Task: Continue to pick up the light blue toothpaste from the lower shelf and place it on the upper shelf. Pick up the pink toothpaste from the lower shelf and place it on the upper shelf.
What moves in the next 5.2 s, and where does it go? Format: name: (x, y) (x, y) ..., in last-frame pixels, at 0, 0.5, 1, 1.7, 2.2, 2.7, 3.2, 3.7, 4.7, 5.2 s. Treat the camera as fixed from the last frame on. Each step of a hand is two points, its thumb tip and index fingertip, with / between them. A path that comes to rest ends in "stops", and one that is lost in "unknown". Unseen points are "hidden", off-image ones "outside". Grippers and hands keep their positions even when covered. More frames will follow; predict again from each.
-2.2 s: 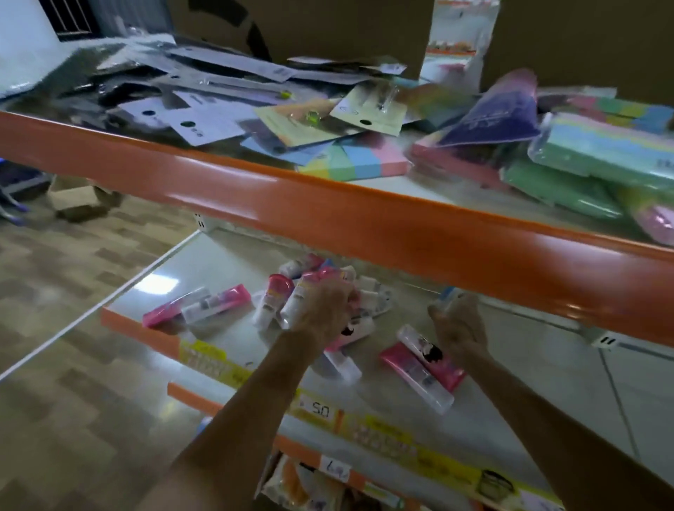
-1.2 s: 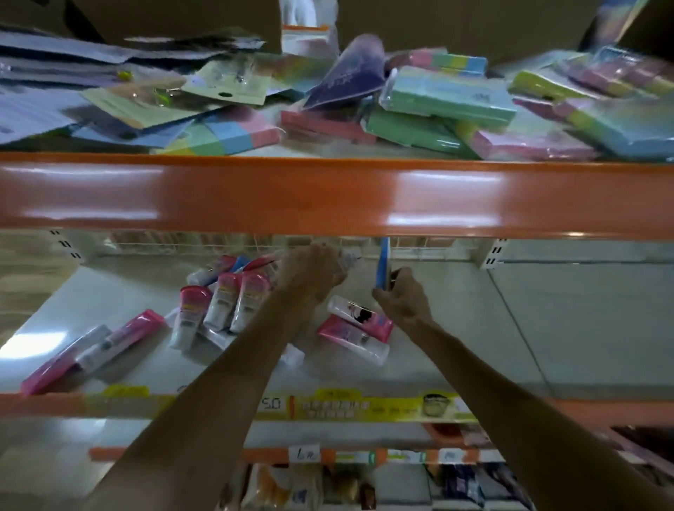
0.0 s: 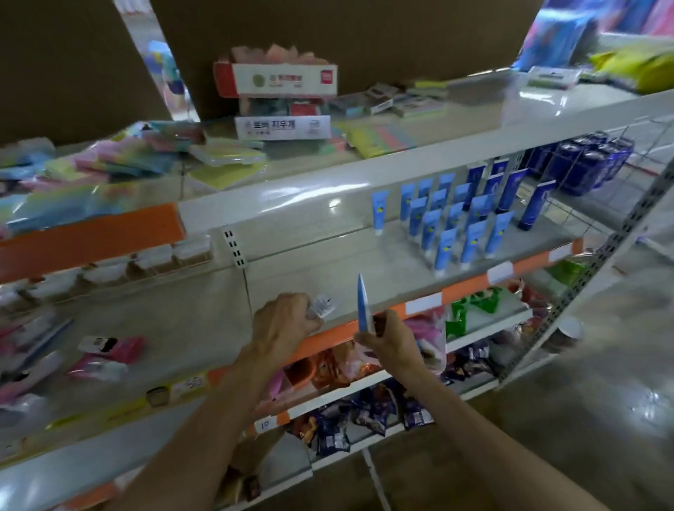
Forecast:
light blue toothpaste tube: (362, 306) (407, 255) (400, 249) (404, 231) (401, 235) (405, 241) (398, 238) stops
light blue toothpaste tube: (323, 307) (371, 262) (370, 253) (368, 246) (371, 244) (388, 226) (384, 216) stops
left hand: (320, 318)/(309, 309) (373, 254)/(368, 263) (370, 251)/(366, 252) (366, 245)/(364, 243) (369, 241)/(367, 239) (384, 227)/(385, 222) (384, 220)/(382, 215) (386, 223)/(383, 218) (385, 227)/(379, 219) (320, 291)/(311, 286)
right hand: (353, 336)/(370, 328) (406, 286)/(418, 281) (397, 274)/(409, 266) (396, 249)/(400, 253) (395, 255)/(401, 253) (398, 253)/(404, 252) (391, 251)/(398, 247) (393, 256)/(400, 251) (390, 261)/(400, 250) (363, 283)/(364, 275)

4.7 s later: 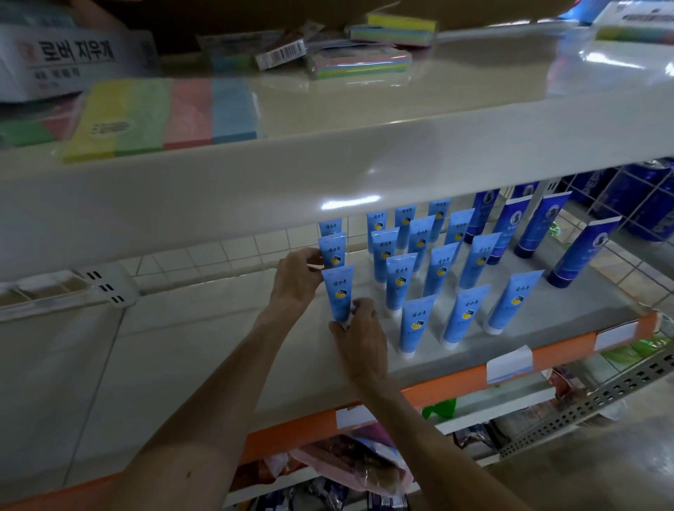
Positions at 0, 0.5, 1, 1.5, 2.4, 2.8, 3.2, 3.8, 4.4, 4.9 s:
pink toothpaste tube with rounded end: hidden hidden outside outside outside outside outside outside outside (144, 412)
pink toothpaste tube with rounded end: hidden hidden outside outside outside outside outside outside outside (44, 409)
left hand: (330, 268)/(325, 254) (180, 384)/(172, 370) outside outside outside outside outside outside outside (33, 413)/(77, 419)
right hand: (332, 323)/(351, 305) (254, 380)/(262, 362) outside outside outside outside outside outside outside (118, 435)/(160, 413)

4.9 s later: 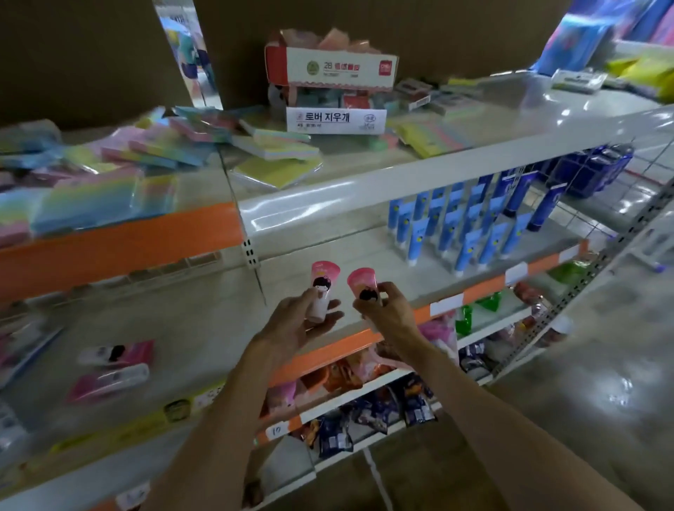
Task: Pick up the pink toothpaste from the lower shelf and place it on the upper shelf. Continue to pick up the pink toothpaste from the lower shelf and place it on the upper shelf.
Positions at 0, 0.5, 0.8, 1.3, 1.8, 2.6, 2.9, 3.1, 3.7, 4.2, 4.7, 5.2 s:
pink toothpaste tube with rounded end: (365, 289) (381, 253) (375, 243) (355, 235) stops
pink toothpaste tube with rounded end: (321, 289) (347, 258) (336, 258) (320, 244) (328, 239) stops
left hand: (320, 290)/(328, 298) (351, 267)/(351, 269) (347, 272)/(337, 263) (325, 257)/(317, 247) (331, 251)/(327, 241) (326, 252)/(324, 246) (332, 261)/(311, 248) (317, 280)/(297, 270) (81, 458)/(72, 454) outside (57, 402)/(58, 383) (90, 391)/(98, 369)
right hand: (356, 300)/(368, 292) (372, 260)/(382, 257) (367, 250)/(374, 243) (348, 241)/(355, 236) (350, 241)/(354, 233) (351, 240)/(355, 233) (359, 245)/(367, 237) (352, 262)/(356, 251) (161, 369)/(168, 357) (58, 412)/(70, 403) (126, 346)/(132, 335) (119, 360)/(135, 347)

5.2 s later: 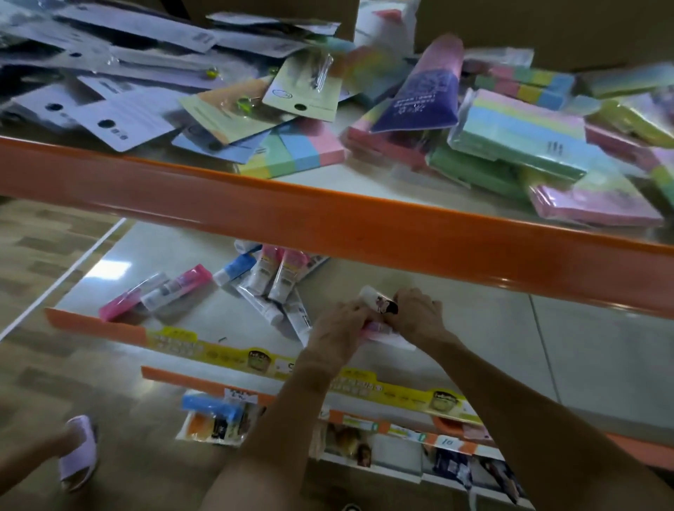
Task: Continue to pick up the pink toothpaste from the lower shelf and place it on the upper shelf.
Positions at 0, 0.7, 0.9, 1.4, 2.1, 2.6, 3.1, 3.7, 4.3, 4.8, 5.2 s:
pink toothpaste tube with flat end: (383, 303) (500, 349) (624, 395) outside outside outside outside outside outside (622, 295) (612, 285)
pink toothpaste tube with flat end: (383, 333) (413, 333) (500, 367) outside outside outside outside outside (635, 316) (555, 284) (577, 280)
left hand: (369, 332)/(377, 313) (425, 324)/(413, 327) (511, 354)/(502, 360) outside outside outside outside outside (627, 334)/(634, 322) (544, 298)/(549, 288) (571, 298)/(569, 289)
right hand: (387, 311)/(399, 305) (494, 347)/(518, 349) (616, 400)/(636, 392) outside outside outside outside outside outside (614, 306)/(617, 297) (608, 295)/(607, 289)

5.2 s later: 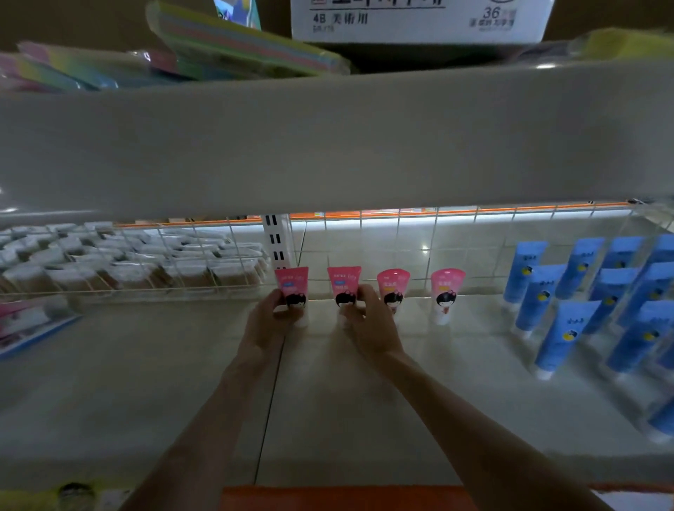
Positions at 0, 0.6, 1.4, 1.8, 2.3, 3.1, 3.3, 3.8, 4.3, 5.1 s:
pink toothpaste tube with rounded end: hidden hidden hidden hidden outside outside outside outside outside (415, 326)
pink toothpaste tube with rounded end: hidden hidden hidden hidden outside outside outside outside outside (512, 329)
left hand: (304, 316)/(302, 306) (296, 313)/(293, 302) (34, 470)/(33, 465) outside outside outside outside outside outside (429, 369)/(408, 338)
right hand: (345, 304)/(347, 298) (345, 308)/(352, 301) (225, 395)/(239, 383) outside outside outside outside outside/(33, 422) outside (482, 343)/(502, 349)

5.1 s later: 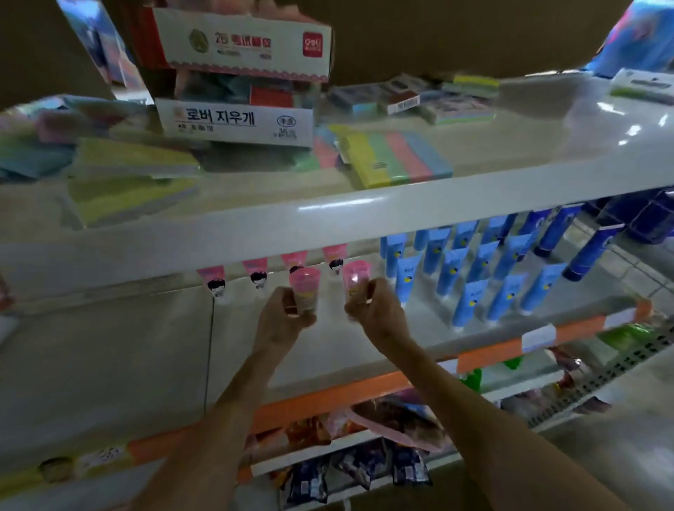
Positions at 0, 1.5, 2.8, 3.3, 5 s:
left hand: (319, 318)/(303, 300) (307, 305)/(300, 304) (308, 308)/(302, 311) (309, 309)/(303, 306) outside
right hand: (348, 295)/(362, 297) (338, 303)/(338, 285) (328, 303)/(347, 289) (329, 305)/(347, 291) outside

